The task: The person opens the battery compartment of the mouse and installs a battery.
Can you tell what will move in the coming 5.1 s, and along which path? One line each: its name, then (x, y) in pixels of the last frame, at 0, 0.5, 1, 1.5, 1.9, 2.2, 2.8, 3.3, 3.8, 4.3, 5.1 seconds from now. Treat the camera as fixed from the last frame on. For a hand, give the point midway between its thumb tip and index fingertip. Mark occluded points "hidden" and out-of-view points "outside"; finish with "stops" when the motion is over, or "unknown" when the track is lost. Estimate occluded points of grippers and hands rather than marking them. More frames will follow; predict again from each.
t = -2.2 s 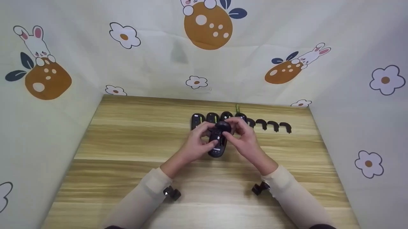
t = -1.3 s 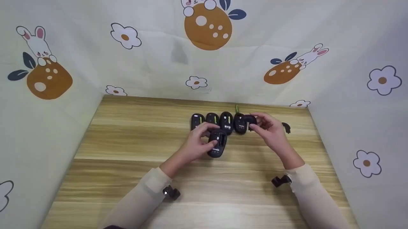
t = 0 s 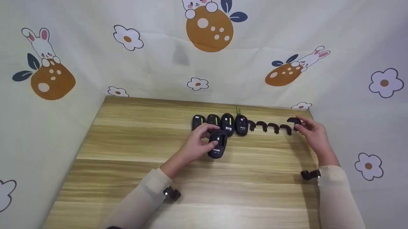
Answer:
black curved battery cover: (295, 121) (299, 125) (300, 128) stops
right hand: (294, 122) (298, 126) (298, 129) (297, 129) (297, 130) (297, 130) (288, 117) (262, 111) (244, 109) (237, 108) (235, 110)

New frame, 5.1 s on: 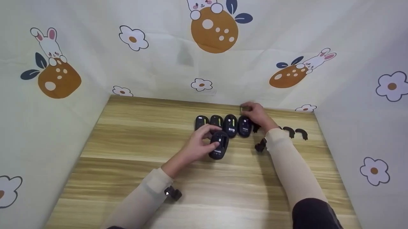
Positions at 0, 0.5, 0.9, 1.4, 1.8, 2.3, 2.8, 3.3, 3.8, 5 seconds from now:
green and black battery: (242, 111) (243, 111) (245, 110) (249, 111) (251, 110) (252, 110) (244, 116) (235, 123) (226, 133) (224, 141)
right hand: (238, 112) (239, 112) (240, 113) (245, 114) (247, 111) (249, 110) (242, 114) (235, 122) (227, 131) (222, 138)

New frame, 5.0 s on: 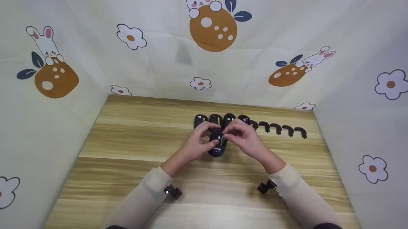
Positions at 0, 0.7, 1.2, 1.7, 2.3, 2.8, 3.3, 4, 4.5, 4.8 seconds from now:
black wireless mouse: (218, 142) (218, 141) (219, 141) (219, 141) (218, 141) (216, 139) (215, 138) (212, 135) (205, 132) (199, 128)
green and black battery: (223, 140) (222, 141) (223, 141) (223, 141) (223, 140) (220, 135) (219, 134) (216, 131) (208, 128) (203, 124)
left hand: (217, 137) (217, 136) (218, 137) (218, 137) (217, 135) (214, 131) (213, 131) (209, 138) (201, 135) (195, 131)
right hand: (221, 137) (220, 135) (220, 135) (220, 135) (219, 134) (217, 142) (214, 140) (212, 138) (206, 135) (200, 131)

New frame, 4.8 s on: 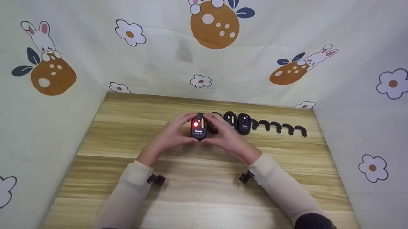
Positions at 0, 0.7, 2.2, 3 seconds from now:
black wireless mouse: (199, 127) (187, 121) (183, 123) (183, 123)
green and black battery: (203, 123) (191, 118) (187, 119) (187, 119)
left hand: (195, 130) (183, 123) (179, 124) (179, 125)
right hand: (200, 130) (188, 124) (182, 126) (182, 126)

